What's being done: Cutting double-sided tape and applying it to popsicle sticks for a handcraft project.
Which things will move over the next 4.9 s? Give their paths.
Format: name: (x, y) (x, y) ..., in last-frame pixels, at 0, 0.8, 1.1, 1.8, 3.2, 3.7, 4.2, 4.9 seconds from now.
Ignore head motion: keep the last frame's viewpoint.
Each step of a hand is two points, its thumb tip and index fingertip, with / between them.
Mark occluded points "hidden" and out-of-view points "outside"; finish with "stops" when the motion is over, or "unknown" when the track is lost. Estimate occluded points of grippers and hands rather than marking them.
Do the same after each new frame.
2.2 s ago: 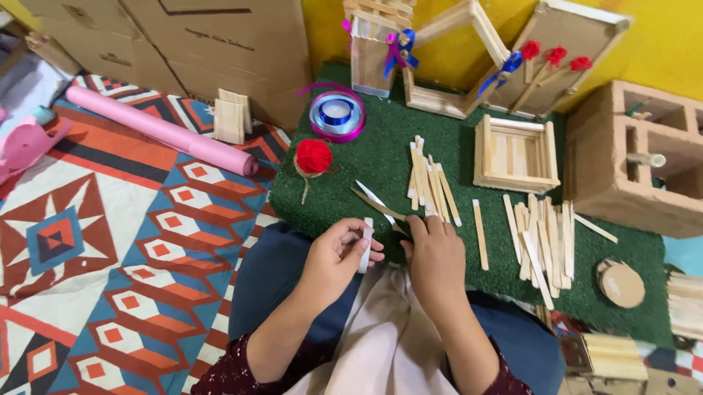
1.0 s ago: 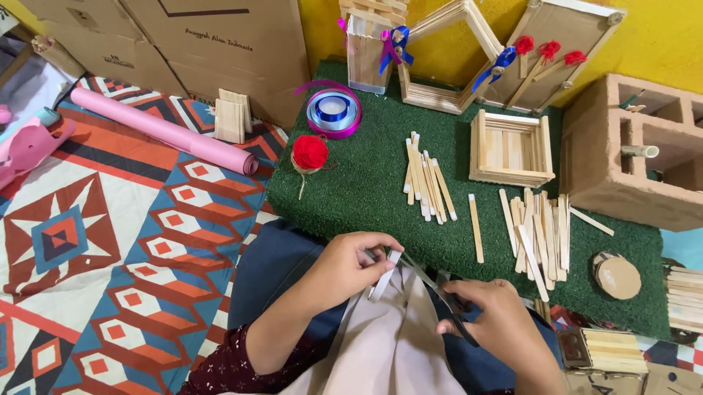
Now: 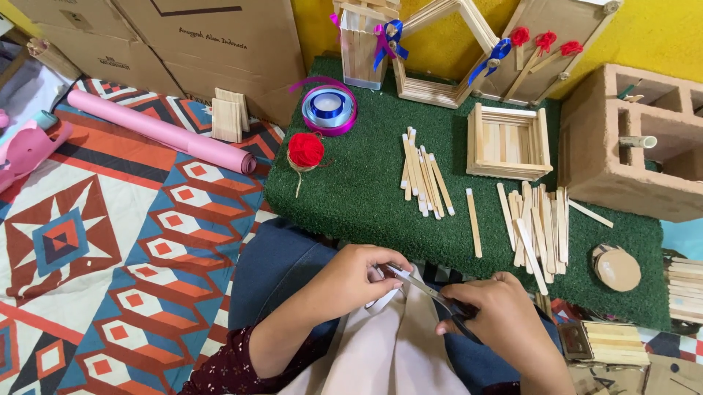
black-handled scissors: (431, 293) (405, 270) (388, 225) (369, 201) stops
white double-sided tape roll: (383, 290) (355, 277) (334, 243) (349, 258) (391, 273) (390, 254) stops
tan popsicle stick: (473, 223) (473, 223) (473, 223) (473, 223) (470, 239) (390, 257) (389, 262) (397, 275)
left hand: (395, 289)/(409, 274) (358, 276)/(366, 272) (337, 247)/(342, 228) (349, 244)/(351, 218) (381, 257)/(395, 235) (396, 262)/(409, 255) (397, 267)/(412, 268) (409, 279)/(419, 266)
right hand: (433, 337)/(444, 304) (413, 310)/(416, 260) (400, 254)/(410, 215) (378, 228)/(382, 214) (476, 255)/(486, 244) (446, 276)/(448, 268) (429, 279)/(429, 280) (427, 277)/(427, 278)

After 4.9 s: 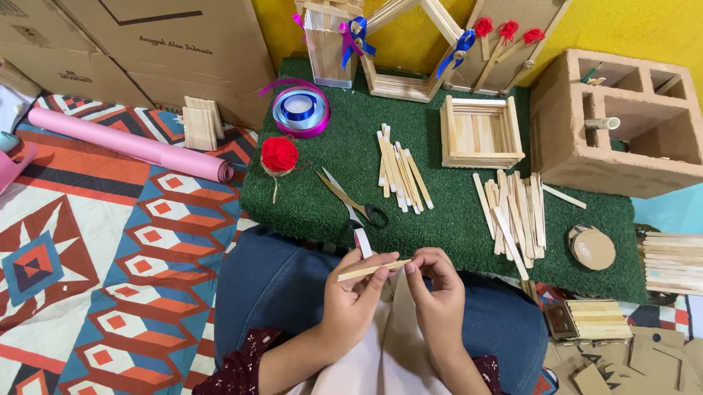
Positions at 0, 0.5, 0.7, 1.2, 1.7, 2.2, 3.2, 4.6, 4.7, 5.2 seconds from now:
black-handled scissors: (349, 202) (349, 202) (349, 202) (349, 202) (349, 202) (349, 202) (404, 260) (394, 277) (395, 277) (393, 256)
white double-sided tape roll: (364, 248) (361, 250) (366, 248) (355, 248) (357, 244) (343, 257) (340, 258) (355, 257) (355, 257) (344, 260)
tan popsicle stick: (376, 269) (362, 256) (367, 258) (416, 185) stops
left hand: (388, 272)/(397, 258) (371, 259)/(383, 247) (381, 267)/(390, 247) (363, 270)/(361, 239) (367, 275)/(363, 229) (346, 267)/(350, 248) (340, 256)/(346, 235) (355, 277)/(367, 261) (354, 277)/(367, 262) (344, 274)/(351, 255)
right hand: (408, 269)/(408, 270) (425, 261)/(425, 251) (402, 267)/(406, 258) (426, 214)/(436, 207) (372, 267)/(372, 252) (381, 239)/(381, 222) (413, 283)/(400, 248) (393, 309)/(402, 282) (399, 303)/(405, 281) (395, 296)/(406, 251)

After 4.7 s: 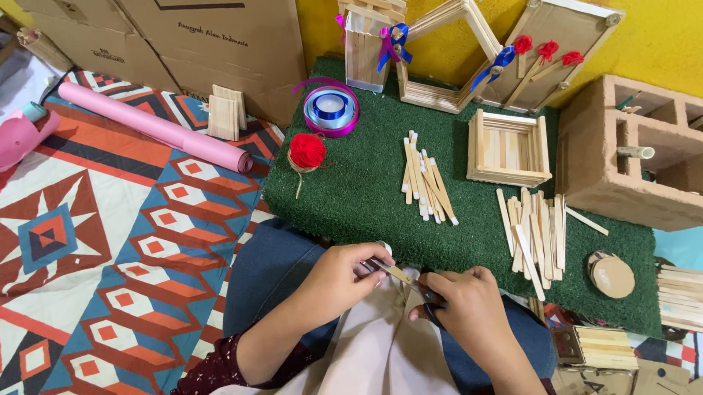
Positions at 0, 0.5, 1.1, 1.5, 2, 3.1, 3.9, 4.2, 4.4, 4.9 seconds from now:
black-handled scissors: (414, 284) (414, 264) (373, 205) stops
white double-sided tape roll: (379, 261) (366, 263) (353, 267) (372, 271) (397, 284) (386, 273) (380, 263) (383, 262) (384, 264) (391, 261)
pale popsicle stick: (529, 262) (529, 262) (529, 262) (529, 262) (529, 262) (405, 269) (393, 273) (396, 280) (400, 286) (397, 263)
left hand: (377, 281)/(390, 267) (365, 276)/(374, 259) (356, 271)/(363, 241) (371, 275)/(378, 240) (392, 281)/(390, 229) (382, 255)/(401, 240) (405, 280)/(414, 267) (411, 287)/(419, 275) (414, 292)/(427, 283) (411, 284)/(417, 259)
right hand: (416, 310)/(424, 289) (412, 303)/(427, 259) (388, 238)/(393, 216) (385, 252)/(386, 242) (472, 246)/(472, 240) (450, 292)/(472, 261) (439, 286)/(439, 284) (437, 286)/(439, 283) (435, 284)/(441, 283) (436, 283)/(437, 274)

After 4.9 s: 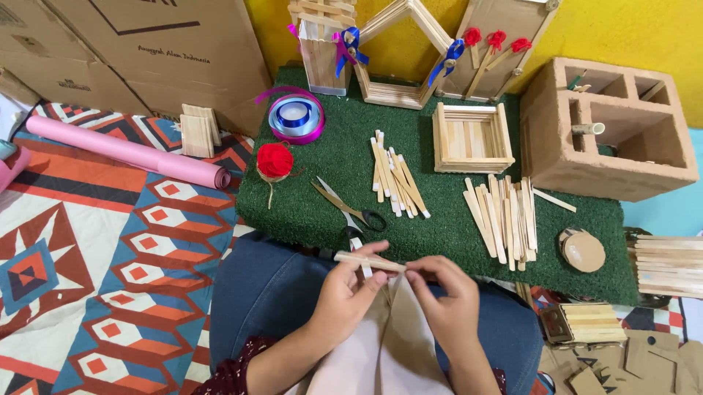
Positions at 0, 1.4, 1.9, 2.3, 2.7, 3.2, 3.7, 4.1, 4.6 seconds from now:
black-handled scissors: (346, 208) (346, 208) (389, 232) (390, 281) (386, 287) (386, 289) (381, 263) (350, 212) (343, 213)
white double-sided tape roll: (361, 259) (346, 264) (334, 256) (345, 271) (348, 293) (348, 294) (330, 281) (321, 272) (342, 266)
pale popsicle stick: (371, 261) (446, 220) stops
left hand: (382, 279)/(387, 255) (349, 274)/(347, 236) (332, 267)/(338, 252) (343, 280)/(353, 264) (350, 292)/(361, 281) (349, 292)/(360, 279) (328, 287)/(337, 265) (318, 277)/(326, 249) (336, 270)/(340, 243)
right hand: (409, 276)/(409, 267) (367, 240)/(367, 219) (407, 263)/(400, 230) (394, 325)/(396, 282) (418, 314)/(395, 290) (410, 313)/(398, 291) (391, 299)/(391, 258) (370, 238)/(374, 220) (345, 256)/(345, 243)

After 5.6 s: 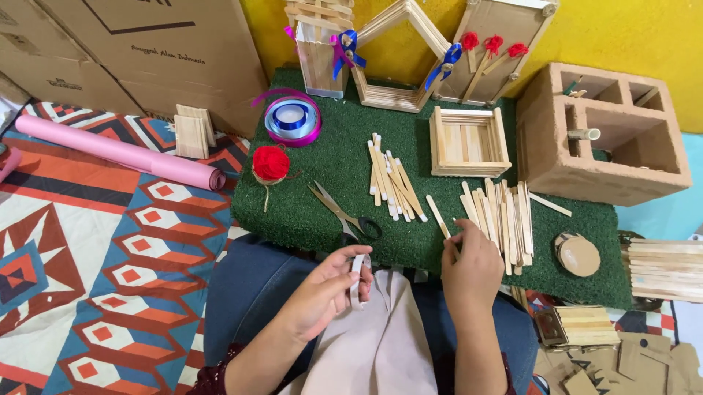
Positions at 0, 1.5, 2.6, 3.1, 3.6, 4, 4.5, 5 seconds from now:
white double-sided tape roll: (359, 280) (358, 300) (355, 273) (343, 272) (331, 265) (327, 257) (317, 246) (313, 248)
pale popsicle stick: (442, 225) (368, 317) (368, 295) (402, 194) hidden hidden hidden hidden
left hand: (355, 278)/(368, 250) (372, 316)/(373, 314) (370, 286)/(372, 279) (346, 281)/(347, 250) (335, 271)/(334, 240) (331, 276)/(327, 236) (338, 276)/(337, 235) (332, 282)/(332, 238)
right hand: (452, 246)/(459, 224) (399, 297)/(394, 291) (376, 317)/(375, 300) (405, 228)/(412, 219) (349, 247)/(352, 224) (358, 236)/(353, 225) (339, 263)/(340, 253) (337, 268)/(334, 257)

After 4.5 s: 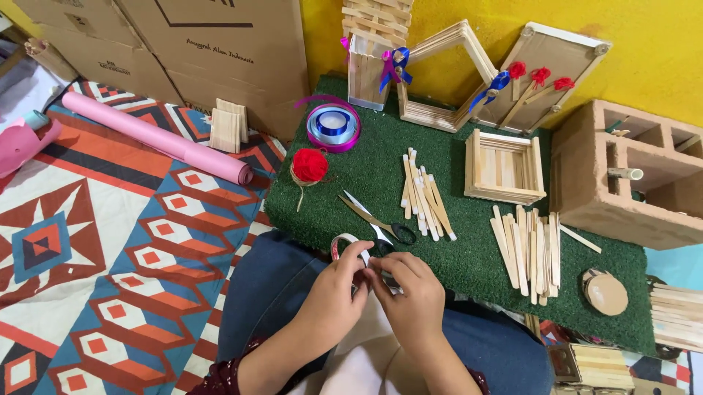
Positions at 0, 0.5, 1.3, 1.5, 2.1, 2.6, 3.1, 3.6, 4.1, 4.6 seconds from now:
black-handled scissors: (373, 221) (373, 221) (379, 226) (400, 243) (420, 293) (423, 303) (423, 310) (413, 303) (406, 292) (413, 253)
white double-sided tape roll: (349, 253) (345, 255) (350, 264) (347, 262) (379, 276) (384, 300) (383, 306) (370, 302) (365, 300) (358, 289)
left hand: (366, 286)/(370, 245) (360, 291)/(366, 247) (350, 274)/(356, 247) (350, 272)/(357, 253) (375, 287)/(391, 268) (389, 302)/(402, 290) (389, 307)/(402, 295) (374, 305)/(387, 294) (369, 307)/(383, 286) (360, 296)/(370, 262)
right hand: (369, 273)/(373, 264) (367, 278)/(366, 267) (399, 255)/(403, 223) (418, 271)/(419, 246) (410, 340)/(425, 300) (424, 349)/(433, 307) (436, 341)/(432, 314) (431, 328)/(426, 301) (421, 323)/(415, 288) (424, 280)/(434, 256)

